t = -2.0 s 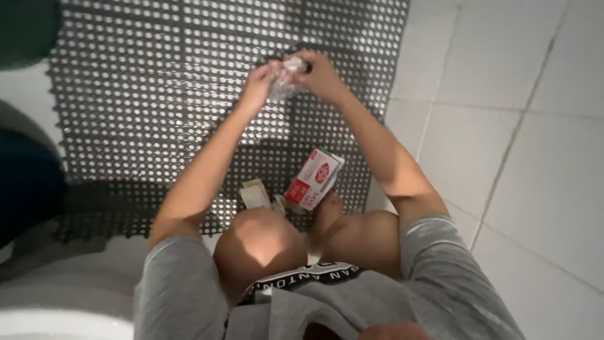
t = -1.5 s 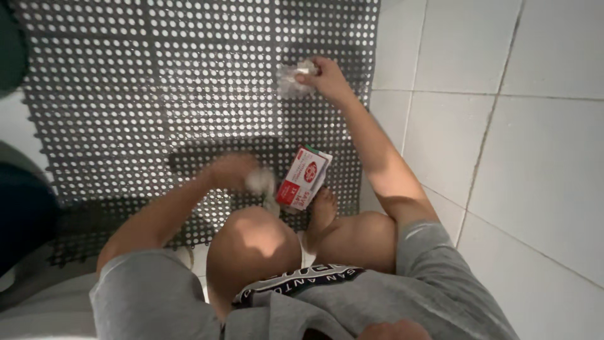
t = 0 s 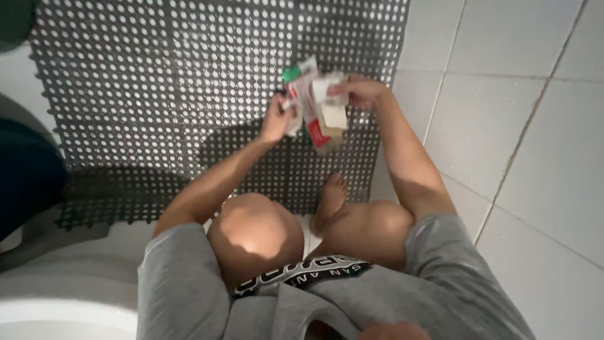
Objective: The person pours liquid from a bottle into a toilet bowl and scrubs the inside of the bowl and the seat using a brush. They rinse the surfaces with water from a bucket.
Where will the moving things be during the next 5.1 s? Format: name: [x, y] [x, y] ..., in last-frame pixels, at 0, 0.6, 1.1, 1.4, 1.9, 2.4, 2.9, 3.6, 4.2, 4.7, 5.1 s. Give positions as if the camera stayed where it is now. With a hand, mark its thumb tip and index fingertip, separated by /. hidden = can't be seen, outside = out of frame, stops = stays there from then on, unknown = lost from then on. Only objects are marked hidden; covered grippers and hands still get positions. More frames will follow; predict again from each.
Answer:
red and white soap box: [311, 111] [286, 58] [293, 36] [210, 12] [183, 10] [162, 26] [254, 46] [267, 42] [255, 51] [251, 52] [248, 54]
crumpled clear plastic wrapper: [330, 89] [309, 16] [361, 10] [325, 20] [264, 39] [281, 7] outside outside [278, 10] hidden hidden
beige paper scraps: [332, 116] [308, 36] [345, 39] [314, 51] [261, 65] [265, 24] outside [278, 12] [272, 21] [257, 31] [258, 39]
green and white wipes packet: [294, 73] [285, 66] [272, 57] [259, 49] stops
left hand: [292, 108]/[287, 103] [297, 28]/[287, 16] [312, 41]/outside [241, 12]/[171, 6] [226, 60]/[239, 39] [216, 81]/[226, 21] [279, 50]/outside [289, 60]/outside [294, 51]/outside [280, 55]/[243, 12] [270, 65]/[234, 34]
right hand: [331, 94]/[323, 88] [293, 36]/outside [345, 16]/outside [318, 27]/[315, 27] [260, 50]/[254, 41] [282, 12]/[268, 9] outside [282, 27]/outside [274, 23]/[281, 3] [262, 60]/[264, 45] [256, 75]/[258, 76]

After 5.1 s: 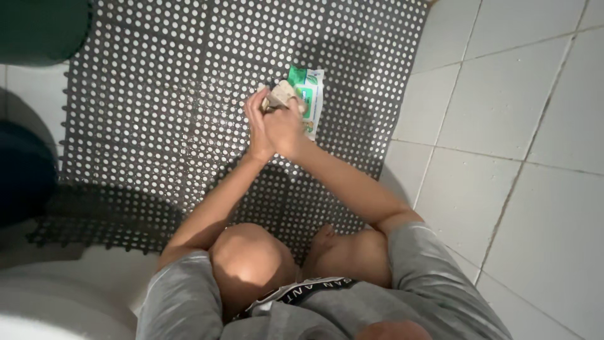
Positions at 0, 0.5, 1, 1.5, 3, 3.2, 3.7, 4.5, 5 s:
red and white soap box: [272, 106] [272, 116] [301, 130] [225, 279] outside outside outside outside outside
beige paper scraps: [281, 95] [271, 73] [296, 79] [83, 186] outside outside outside outside outside
green and white wipes packet: [307, 99] [301, 100] [268, 59] hidden hidden hidden hidden hidden hidden
left hand: [286, 118]/[262, 89] [280, 89]/[237, 69] [285, 83]/[255, 71] unknown
right hand: [272, 124]/[273, 126] [293, 113]/[306, 103] [285, 120]/[310, 82] outside/[43, 296] outside outside outside outside outside

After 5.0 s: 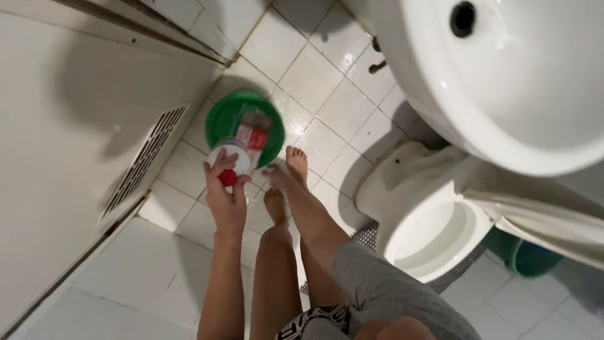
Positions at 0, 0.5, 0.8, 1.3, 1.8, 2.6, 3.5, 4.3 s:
white bleach bottle: [230, 161] [377, 267] outside outside [431, 330] outside outside outside
red bottle cap: [227, 178] [389, 295] outside hidden hidden outside outside outside
small green plastic bin: [245, 128] [228, 163] stops
left hand: [244, 173]/[232, 164] [380, 283]/[386, 262] [471, 326]/[482, 291] [438, 327]/[407, 317] outside outside outside outside
right hand: [258, 170]/[268, 154] [333, 274]/[374, 226] [401, 333]/[459, 301] outside [431, 333]/[421, 312] outside outside outside

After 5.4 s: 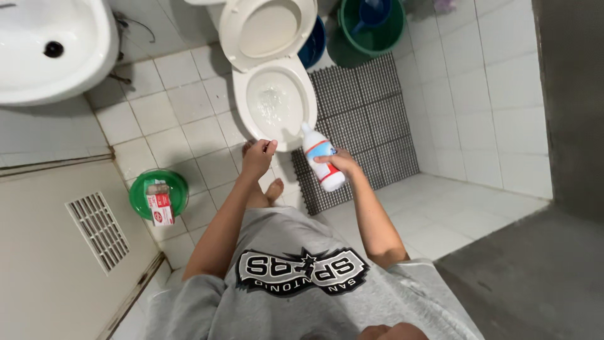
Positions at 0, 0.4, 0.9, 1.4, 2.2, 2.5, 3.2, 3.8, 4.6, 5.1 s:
white bleach bottle: [322, 159] [297, 36] outside [319, 11] [504, 168] [527, 176] [537, 18] [505, 128] [416, 246] [370, 253]
red bottle cap: [268, 144] [250, 86] [248, 61] [277, 64] [485, 133] [540, 140] outside [558, 34] [506, 194] [457, 236]
left hand: [275, 142]/[271, 148] [258, 79]/[257, 88] [256, 54]/[256, 65] [287, 59]/[285, 67] [493, 140]/[489, 136] [549, 148]/[548, 143] [545, 3]/[538, 0] [562, 39]/[559, 39] [506, 199]/[501, 199] [456, 241]/[454, 241]
right hand: [316, 160]/[321, 154] [292, 56]/[316, 32] [317, 9]/outside [312, 25]/[339, 14] [512, 164]/[500, 164] [544, 170]/[528, 173] [545, 7]/[529, 21] [513, 122]/[497, 131] [428, 245]/[404, 251] [383, 249]/[360, 255]

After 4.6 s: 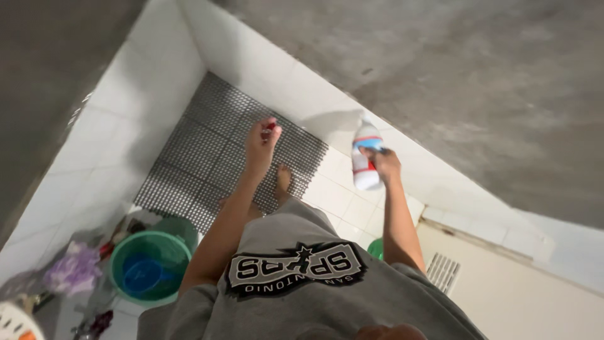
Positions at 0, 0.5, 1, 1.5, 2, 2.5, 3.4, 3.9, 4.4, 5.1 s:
white bleach bottle: [367, 154] [395, 184] [322, 147] [325, 158] [376, 204] [374, 224] [437, 247] [421, 245] [441, 247] [358, 277]
red bottle cap: [270, 126] [331, 119] [301, 112] [324, 122] hidden hidden [451, 200] [456, 229] [441, 216] [412, 320]
left hand: [279, 128]/[274, 121] [339, 121]/[335, 115] [308, 111]/[305, 109] [332, 126]/[328, 124] [377, 173]/[365, 167] [419, 176]/[398, 171] [455, 208]/[446, 203] [458, 236]/[455, 232] [445, 225]/[440, 220] [408, 321]/[411, 322]
right hand: [363, 150]/[375, 157] [388, 178]/[399, 187] [317, 161]/[332, 154] [312, 170]/[335, 169] [362, 214]/[386, 214] [371, 217]/[375, 223] [440, 243]/[430, 254] [427, 242]/[414, 253] [448, 244]/[435, 251] [360, 268]/[350, 282]

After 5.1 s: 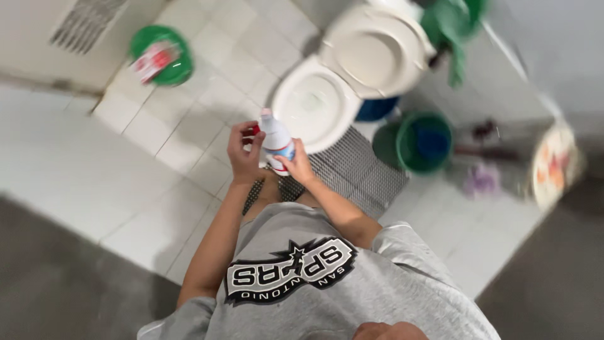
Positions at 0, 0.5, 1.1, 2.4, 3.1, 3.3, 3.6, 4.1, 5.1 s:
white bleach bottle: [277, 144] [379, 231] [377, 277] [380, 234] [330, 154] stops
red bottle cap: [254, 129] [405, 200] [433, 246] hidden hidden hidden hidden [333, 153] [333, 153]
left hand: [262, 132]/[255, 125] [409, 206]/[409, 199] [437, 253]/[436, 246] [404, 229]/[397, 221] [342, 160]/[342, 159] [336, 155]/[336, 152] [337, 156]/[337, 148] [353, 167]/[347, 161] [426, 168]/[426, 164]
right hand: [275, 156]/[288, 139] [397, 224]/[391, 233] [397, 277]/[390, 282] [391, 245]/[404, 241] [353, 178]/[357, 174] [354, 178]/[356, 173] [352, 175]/[354, 172] [362, 149]/[364, 143] [494, 135]/[494, 133]

